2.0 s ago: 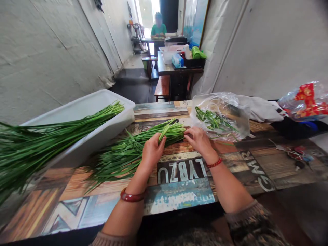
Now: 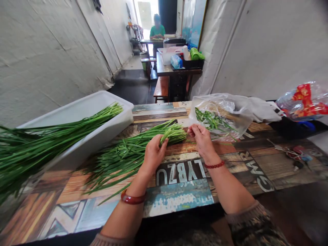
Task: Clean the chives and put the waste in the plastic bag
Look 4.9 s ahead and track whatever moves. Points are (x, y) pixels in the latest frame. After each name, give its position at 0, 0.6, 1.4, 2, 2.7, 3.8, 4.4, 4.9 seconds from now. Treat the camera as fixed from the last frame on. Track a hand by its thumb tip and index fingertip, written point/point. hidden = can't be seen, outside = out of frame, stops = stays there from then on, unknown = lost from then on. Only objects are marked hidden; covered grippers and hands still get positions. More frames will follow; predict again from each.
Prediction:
small bunch of green chives: (162, 139) (156, 137) (162, 139) (159, 138) (167, 142) (155, 138) (166, 142) (158, 138)
left hand: (167, 140)/(167, 143) (163, 137)/(164, 140) (166, 140)/(165, 146) (164, 138)/(165, 141) (171, 143)/(171, 145) (161, 137)/(162, 139) (173, 143)/(174, 145) (164, 138)/(163, 143)
right hand: (191, 126)/(187, 130) (185, 132)/(183, 134) (190, 127)/(186, 131) (183, 134)/(182, 135) (178, 137)/(176, 140) (185, 137)/(184, 138) (180, 137)/(175, 135) (180, 136)/(177, 137)

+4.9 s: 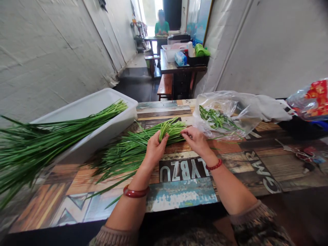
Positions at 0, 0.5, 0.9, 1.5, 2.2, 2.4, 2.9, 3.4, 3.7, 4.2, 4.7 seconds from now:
small bunch of green chives: (161, 135) (160, 135) (166, 138) (164, 137) (162, 137) (170, 141) (160, 135) stops
left hand: (167, 135)/(167, 140) (166, 134)/(169, 135) (172, 138)/(172, 142) (169, 137)/(171, 138) (170, 136)/(173, 135) (176, 141)/(175, 145) (166, 134)/(167, 138) (165, 134)/(165, 138) (167, 134)/(167, 138) (167, 135)/(168, 139) (167, 135)/(170, 134)
right hand: (184, 134)/(181, 135) (186, 131)/(185, 133) (189, 128)/(187, 130) (188, 133)/(185, 132) (185, 131)/(184, 134) (181, 135)/(180, 137) (191, 126)/(187, 129) (206, 120)/(205, 124) (208, 121)/(205, 114) (189, 133)/(186, 133) (186, 131)/(183, 133)

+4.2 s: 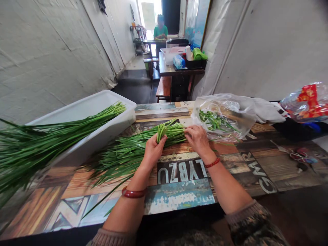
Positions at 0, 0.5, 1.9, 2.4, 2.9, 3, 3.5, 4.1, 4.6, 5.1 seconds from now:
small bunch of green chives: (159, 136) (158, 137) (165, 139) (165, 141) (164, 139) (161, 137) (159, 137) (167, 141) stops
left hand: (165, 137)/(166, 141) (166, 137)/(168, 136) (171, 140)/(170, 146) (173, 141)/(173, 144) (169, 138)/(170, 143) (167, 137)/(169, 141) (167, 136)/(168, 138) (174, 142)/(173, 144) stops
right hand: (187, 135)/(184, 134) (184, 133)/(181, 134) (207, 122)/(202, 130) (177, 138)/(177, 141) (194, 125)/(191, 133) (188, 133)/(187, 136) (185, 135)/(185, 137) (186, 130)/(183, 134) (180, 138)/(180, 139) (188, 128)/(187, 131)

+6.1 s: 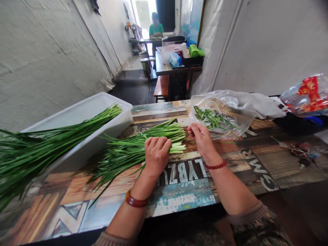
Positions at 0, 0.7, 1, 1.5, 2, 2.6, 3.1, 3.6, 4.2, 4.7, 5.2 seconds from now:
small bunch of green chives: (167, 147) (168, 143) (160, 139) (158, 139) (159, 140) (163, 141) stops
left hand: (167, 144)/(172, 142) (167, 144)/(170, 140) (164, 138)/(167, 138) (165, 138)/(165, 137) (166, 138)/(167, 137) (169, 142)/(169, 143) stops
right hand: (191, 124)/(188, 131) (200, 122)/(195, 127) (209, 119)/(205, 119) (183, 134)/(180, 135) (180, 135)/(178, 137) (181, 132)/(179, 135) (171, 143)/(172, 129) (186, 130)/(189, 120) (185, 128)/(182, 128) (212, 111)/(214, 108) (226, 112)/(226, 113)

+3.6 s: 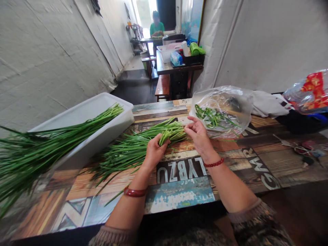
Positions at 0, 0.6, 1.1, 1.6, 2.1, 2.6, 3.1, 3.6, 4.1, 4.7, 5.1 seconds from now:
right hand: (185, 129)/(188, 119) (184, 127)/(181, 127) (211, 110)/(213, 106) (225, 111)/(226, 111) (230, 115)/(225, 111) (228, 118)/(222, 118) (226, 115)/(224, 111) (182, 139)/(180, 140) (181, 136)/(180, 136) (182, 136)/(180, 137) (188, 127)/(188, 133)

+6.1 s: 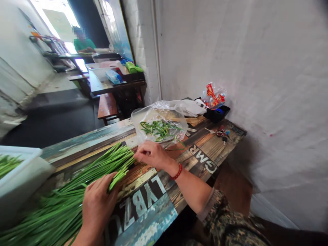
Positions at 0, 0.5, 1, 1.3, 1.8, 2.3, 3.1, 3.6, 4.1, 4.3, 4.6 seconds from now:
small bunch of green chives: (114, 181) (113, 185) (107, 186) (84, 207) (122, 185) (121, 184) (110, 185) (113, 185) (112, 184) stops
left hand: (118, 182)/(118, 175) (116, 184)/(118, 177) (109, 185)/(110, 178) (93, 194)/(87, 190) (120, 187)/(123, 178) (121, 186)/(122, 177) (115, 181)/(116, 181) (119, 181)/(120, 181) (113, 182)/(116, 179) (113, 181)/(115, 181) (115, 181)/(118, 180)
right hand: (134, 157)/(138, 159) (129, 177)/(123, 180) (135, 169)/(127, 168) (138, 169)/(135, 173) (134, 170)/(126, 170) (137, 163)/(133, 162) (135, 165)/(131, 167) (136, 155)/(136, 159) (130, 167)/(132, 169) (142, 161)/(136, 161) (130, 169)/(129, 170)

